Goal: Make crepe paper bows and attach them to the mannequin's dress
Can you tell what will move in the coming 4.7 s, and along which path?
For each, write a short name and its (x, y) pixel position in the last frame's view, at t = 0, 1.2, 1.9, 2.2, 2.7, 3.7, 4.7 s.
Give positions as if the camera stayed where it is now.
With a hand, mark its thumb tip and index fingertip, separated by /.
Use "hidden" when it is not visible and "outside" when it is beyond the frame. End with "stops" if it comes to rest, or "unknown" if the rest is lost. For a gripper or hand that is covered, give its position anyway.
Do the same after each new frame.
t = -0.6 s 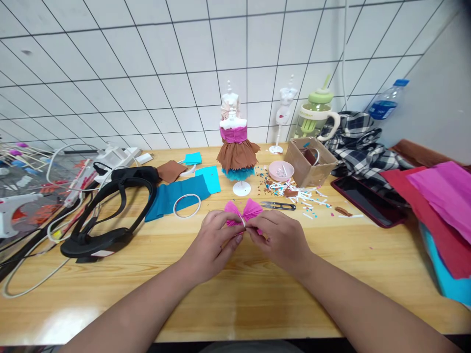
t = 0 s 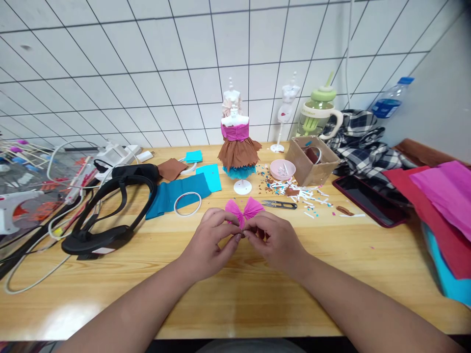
white tape backing strip: hidden hidden (236, 227) (235, 226) (239, 229) (263, 206) hidden
left hand: (237, 234)/(244, 236) (244, 233)/(248, 233) (233, 228)/(240, 231) (231, 226)/(239, 229) (235, 232)/(238, 238) stops
right hand: (248, 232)/(243, 232) (251, 225)/(249, 225) (246, 232)/(237, 226) (246, 231)/(236, 225) (245, 234)/(241, 231) (269, 204)/(273, 207) (256, 218)/(250, 212)

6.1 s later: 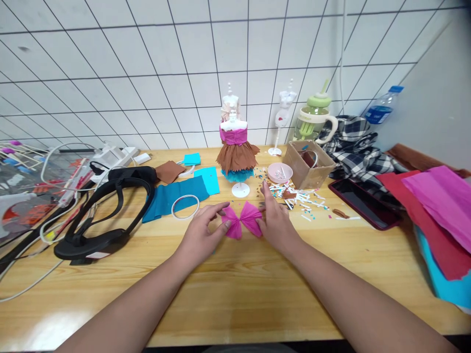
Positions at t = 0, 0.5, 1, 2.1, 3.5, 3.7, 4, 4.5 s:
pink crepe paper bow: (241, 221) (232, 224) (236, 227) (237, 237) (239, 229) (241, 233) (243, 240) (242, 239)
left hand: (230, 221)/(230, 205) (233, 222)/(235, 218) (235, 229)/(234, 232) (240, 236)/(238, 238) (233, 226)/(233, 229) (234, 228)/(238, 229) (238, 238)/(247, 232) (240, 234)/(237, 231)
right hand: (260, 218)/(263, 183) (258, 219)/(275, 179) (260, 216)/(270, 181) (244, 236)/(239, 235) (258, 218)/(255, 202) unknown

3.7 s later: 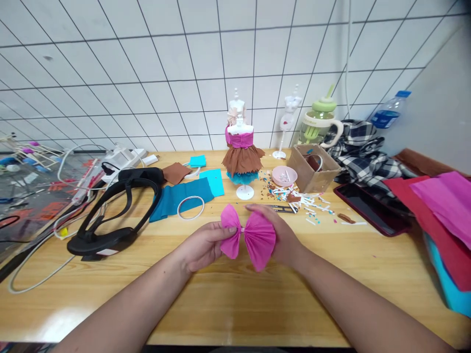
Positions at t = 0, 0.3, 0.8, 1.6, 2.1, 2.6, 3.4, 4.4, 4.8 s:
pink crepe paper bow: (246, 234) (248, 241) (247, 240) (244, 234) (240, 256) (237, 258) (236, 258) (226, 247) (224, 243)
black thread snips: (280, 209) (280, 209) (280, 209) (280, 209) (280, 209) (280, 209) (280, 209) (276, 206) (266, 214)
left hand: (239, 229)/(243, 230) (244, 238)/(252, 234) (246, 235)/(242, 232) (246, 239)/(245, 238) (242, 257)/(245, 256) (243, 254)/(246, 246) (244, 252)/(244, 260) (241, 234)/(241, 240) (241, 230)/(242, 236)

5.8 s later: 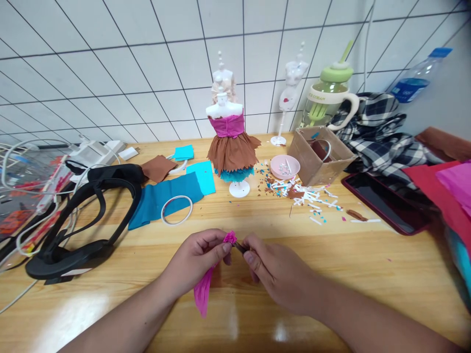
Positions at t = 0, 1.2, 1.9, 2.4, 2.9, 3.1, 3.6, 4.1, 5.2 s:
pink crepe paper bow: (212, 268) (212, 268) (211, 273) (210, 277) (208, 279) (208, 282) (209, 280) (210, 257) (230, 253)
black thread snips: (241, 248) (243, 249) (240, 253) (240, 253) (239, 258) (238, 259) (238, 253) (251, 251) (276, 207)
left hand: (235, 246)/(236, 246) (237, 247)/(239, 247) (237, 251)/(241, 253) (238, 255)/(242, 260) (238, 261)/(240, 268) (239, 263)/(241, 270) (240, 259)/(242, 267) (218, 236)/(225, 221) (232, 238)/(229, 221)
right hand: (245, 254)/(244, 261) (245, 253)/(242, 261) (244, 256)/(236, 262) (242, 258)/(236, 263) (243, 261)/(236, 265) (243, 261)/(233, 266) (242, 256)/(240, 264) (241, 239)/(239, 242) (275, 212)/(270, 202)

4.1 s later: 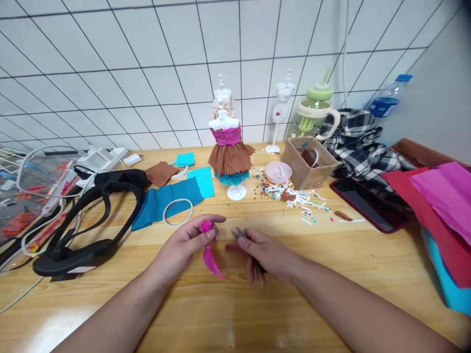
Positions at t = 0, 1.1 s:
pink crepe paper bow: (210, 251) (227, 249)
black thread snips: (247, 245) (269, 207)
left hand: (217, 232)/(223, 219) (230, 234)/(227, 221)
right hand: (238, 236)/(236, 240) (269, 213)/(265, 203)

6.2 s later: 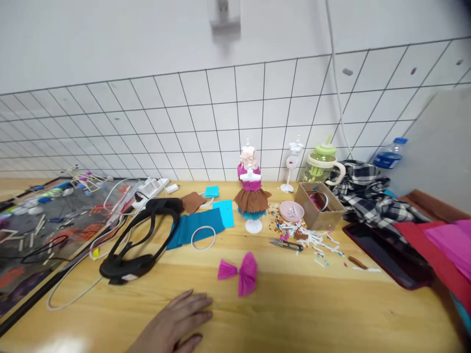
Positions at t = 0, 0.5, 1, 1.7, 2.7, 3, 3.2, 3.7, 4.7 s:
pink crepe paper bow: (239, 273) (245, 276) (244, 277) (244, 278) (256, 266) (261, 262) (264, 261) (258, 260) (252, 272)
left hand: (197, 338)/(214, 318) (228, 271)/(221, 269) (227, 264)/(223, 269) (223, 255)/(220, 266) (259, 257)/(258, 257) (261, 259)/(262, 253) (264, 266)/(266, 256) (259, 264)/(253, 258) (258, 263)/(257, 263)

